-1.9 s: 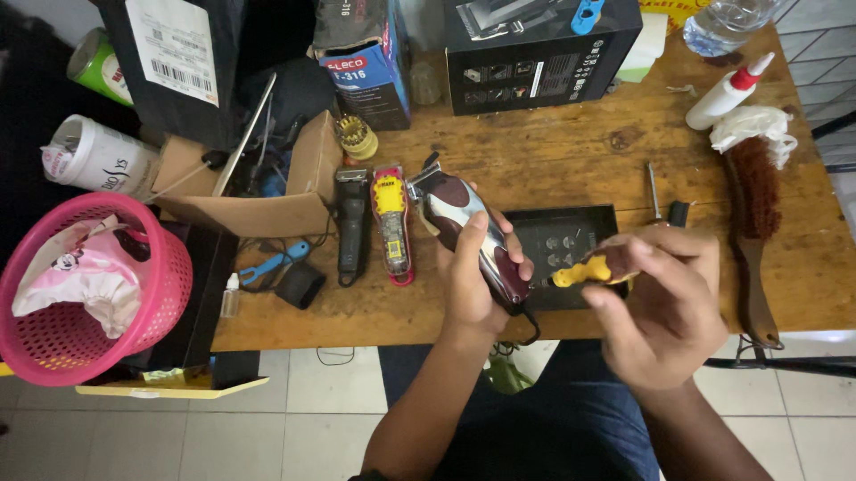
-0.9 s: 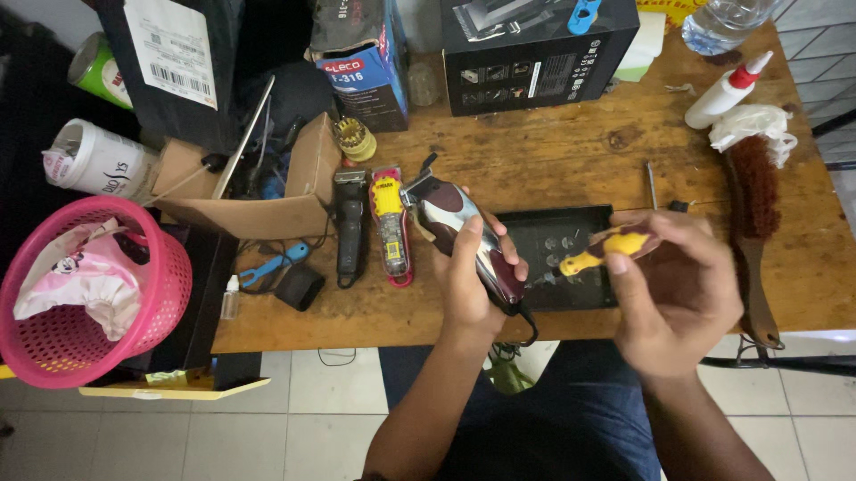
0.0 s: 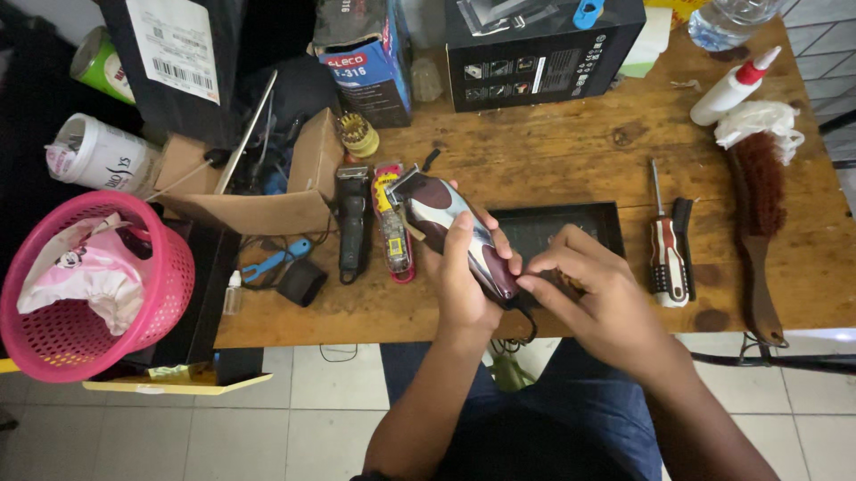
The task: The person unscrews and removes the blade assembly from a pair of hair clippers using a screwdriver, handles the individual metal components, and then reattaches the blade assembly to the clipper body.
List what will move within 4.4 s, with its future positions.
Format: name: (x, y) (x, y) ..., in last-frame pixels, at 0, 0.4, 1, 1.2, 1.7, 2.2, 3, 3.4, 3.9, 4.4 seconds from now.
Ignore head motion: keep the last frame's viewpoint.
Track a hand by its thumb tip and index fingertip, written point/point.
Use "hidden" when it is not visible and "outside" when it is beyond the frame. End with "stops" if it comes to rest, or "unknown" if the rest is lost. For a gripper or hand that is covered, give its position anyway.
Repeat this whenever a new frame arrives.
yellow and maroon screwdriver: (567, 282) (568, 285) (597, 271) (607, 266) (634, 253) (572, 281) (559, 280) (568, 268) stops
left hand: (464, 218)/(452, 186) (463, 220)/(451, 185) (461, 216)/(451, 187) (461, 216)/(450, 184) (463, 215)/(455, 180) (469, 219)/(458, 185) (470, 215)/(485, 220) (475, 215)/(488, 221) (475, 215)/(488, 221) (470, 214)/(481, 217)
right hand: (521, 289)/(530, 272) (522, 289)/(526, 275) (570, 260)/(570, 245) (583, 256)/(574, 226) (639, 252)/(660, 214) (572, 291)/(601, 250) (571, 288)/(571, 242) (583, 269)/(594, 224) (593, 279)/(605, 234) (605, 279)/(600, 241)

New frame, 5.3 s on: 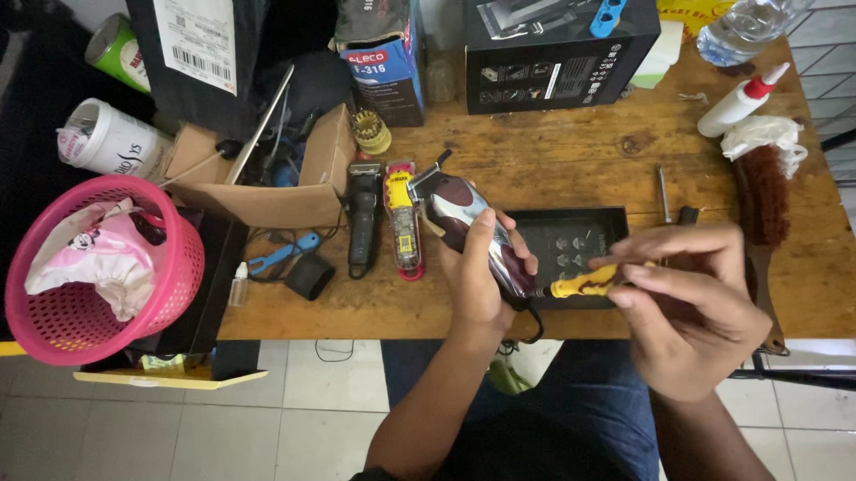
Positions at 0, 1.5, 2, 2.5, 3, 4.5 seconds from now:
yellow and maroon screwdriver: (588, 282) (587, 274) (585, 272) (591, 266) (593, 249) (596, 238)
left hand: (485, 212)/(495, 216) (482, 214)/(488, 215) (481, 214)/(488, 213) (480, 212)/(488, 212) (486, 203)/(480, 201) (493, 199)/(485, 200)
right hand: (610, 288)/(623, 262) (614, 280)/(622, 243) (600, 283)/(632, 246) (630, 272)/(641, 231) (630, 259)/(644, 224) (631, 242)/(645, 214)

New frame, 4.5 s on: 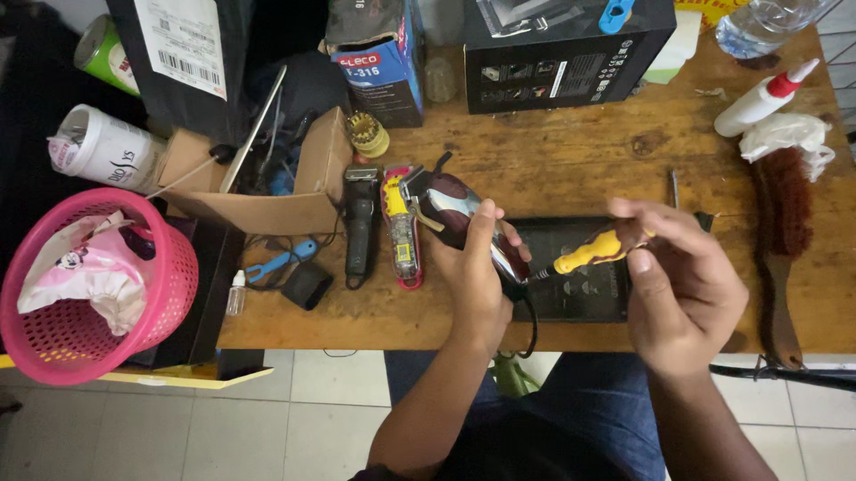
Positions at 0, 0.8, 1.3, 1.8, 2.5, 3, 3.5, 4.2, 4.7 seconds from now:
corded hair clipper body: (471, 231) (478, 227) (479, 224) (477, 222) (478, 227) (474, 231) (469, 232) (471, 234) (476, 261)
yellow and maroon screwdriver: (595, 250) (600, 236) (606, 241) (605, 238) (611, 245) (604, 266) (572, 279) (605, 255) (646, 180)
maroon clipper housing cover: (476, 227) (484, 223) (484, 219) (483, 218) (483, 223) (480, 227) (473, 227) (475, 232) (483, 261)
left hand: (488, 206)/(481, 205) (493, 199)/(488, 205) (498, 196)/(497, 206) (494, 199)/(491, 205) (497, 200)/(489, 204) (493, 202)/(488, 209) (492, 203)/(483, 208) (486, 204)/(489, 211) (423, 251)/(488, 208)
right hand: (632, 255)/(648, 226) (632, 252)/(651, 205) (617, 252)/(646, 215) (631, 246)/(657, 211) (631, 250)/(657, 222) (581, 276)/(573, 245) (530, 279)/(536, 267) (574, 258)/(576, 241) (632, 185)/(633, 153)

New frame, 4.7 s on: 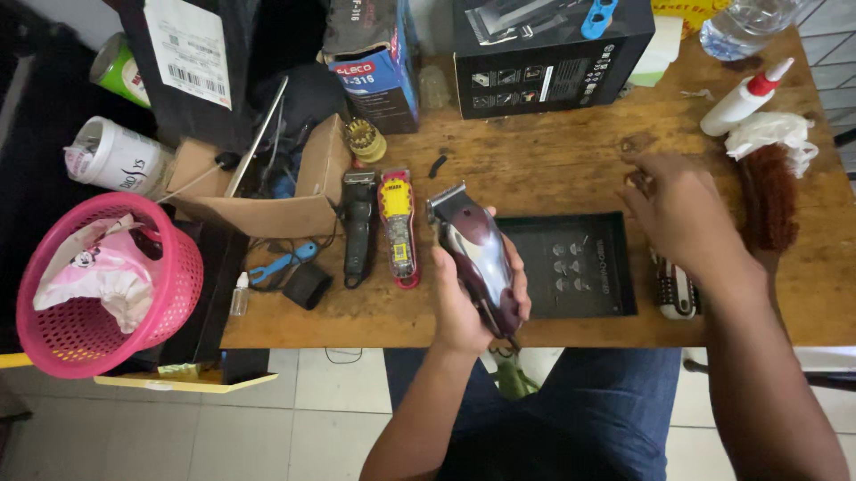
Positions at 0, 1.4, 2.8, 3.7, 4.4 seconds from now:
corded hair clipper body: (477, 261) (489, 271) (475, 283) (475, 285) (499, 266)
yellow and maroon screwdriver: (641, 182) (602, 204) stops
maroon clipper housing cover: (484, 261) (495, 266) (641, 152) (593, 164) (605, 167)
shallow black tray: (563, 266) (563, 266) (563, 266) (563, 266) (537, 277)
left hand: (427, 251)/(489, 210) (452, 274)/(496, 234) (423, 267)/(487, 228) (426, 267)/(489, 230) (479, 274)/(509, 239)
right hand: (627, 188)/(627, 156) (480, 298)/(491, 244) (645, 154)/(644, 137) (606, 171)/(613, 150) (523, 349)/(538, 284)

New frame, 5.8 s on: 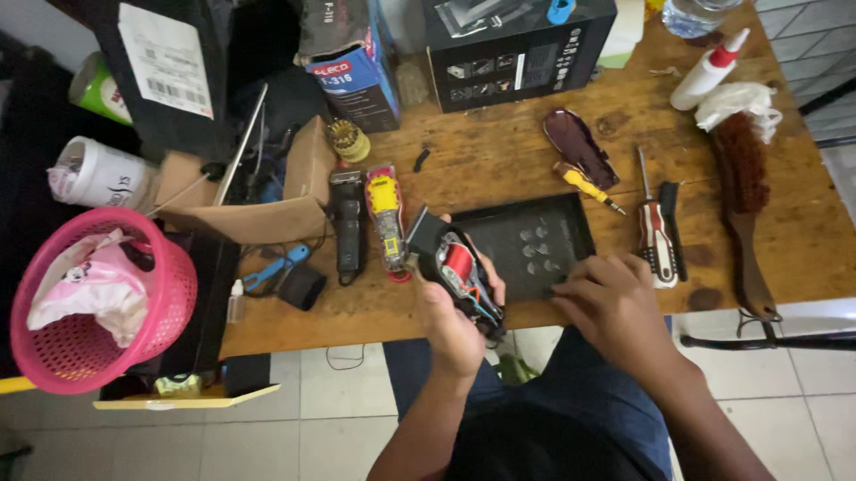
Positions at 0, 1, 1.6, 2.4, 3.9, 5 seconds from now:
corded hair clipper body: (457, 278) (506, 304) (496, 303) (491, 321) (505, 321) (499, 318)
yellow and maroon screwdriver: (584, 184) (584, 184) (584, 184) (585, 153) (633, 293) (614, 267)
maroon clipper housing cover: (579, 147) (579, 147) (579, 147) (562, 142) (572, 141) (572, 141)
left hand: (422, 294)/(447, 221) (504, 312)/(542, 254) (487, 307)/(534, 283) (474, 315)/(530, 336) (462, 287)/(539, 290) (478, 280)/(521, 274)
right hand: (560, 303)/(558, 288) (523, 380)/(506, 364) (603, 264)/(586, 262) (582, 173)/(571, 154) (629, 303)/(710, 268) (680, 258)/(669, 229)

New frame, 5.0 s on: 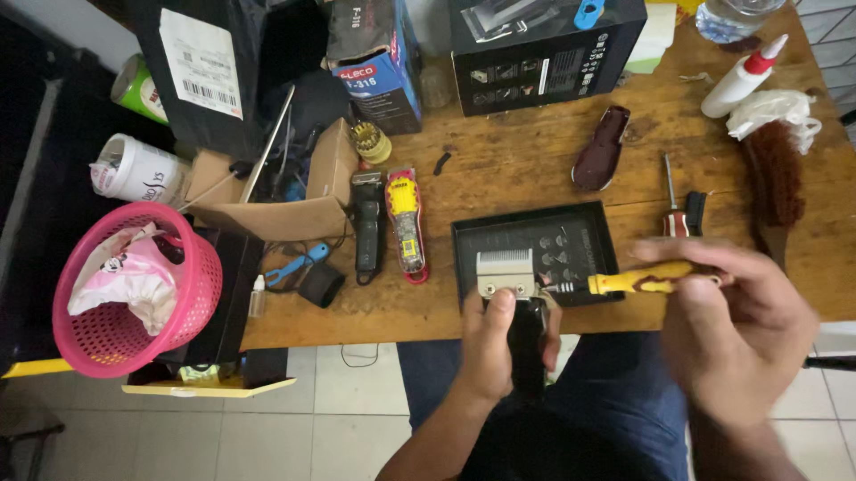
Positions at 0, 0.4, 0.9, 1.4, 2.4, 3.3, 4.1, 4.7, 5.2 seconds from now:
yellow and maroon screwdriver: (639, 279) (634, 314) (604, 312) (597, 292) (630, 313) (611, 276) (608, 265) (602, 282) (623, 265)
left hand: (499, 286)/(542, 281) (519, 303)/(549, 299) (517, 294)/(534, 297) (512, 286)/(537, 292) (521, 286)/(546, 297) (473, 266)/(530, 334) (469, 267)/(542, 287) (475, 262)/(537, 327) (485, 266)/(547, 291)
right hand: (710, 273)/(700, 244) (637, 315)/(619, 309) (622, 330)/(602, 288) (611, 314)/(604, 279) (609, 311)/(592, 323) (600, 281)/(604, 255) (647, 263)/(682, 219) (639, 293)/(683, 236) (684, 272)/(713, 228)

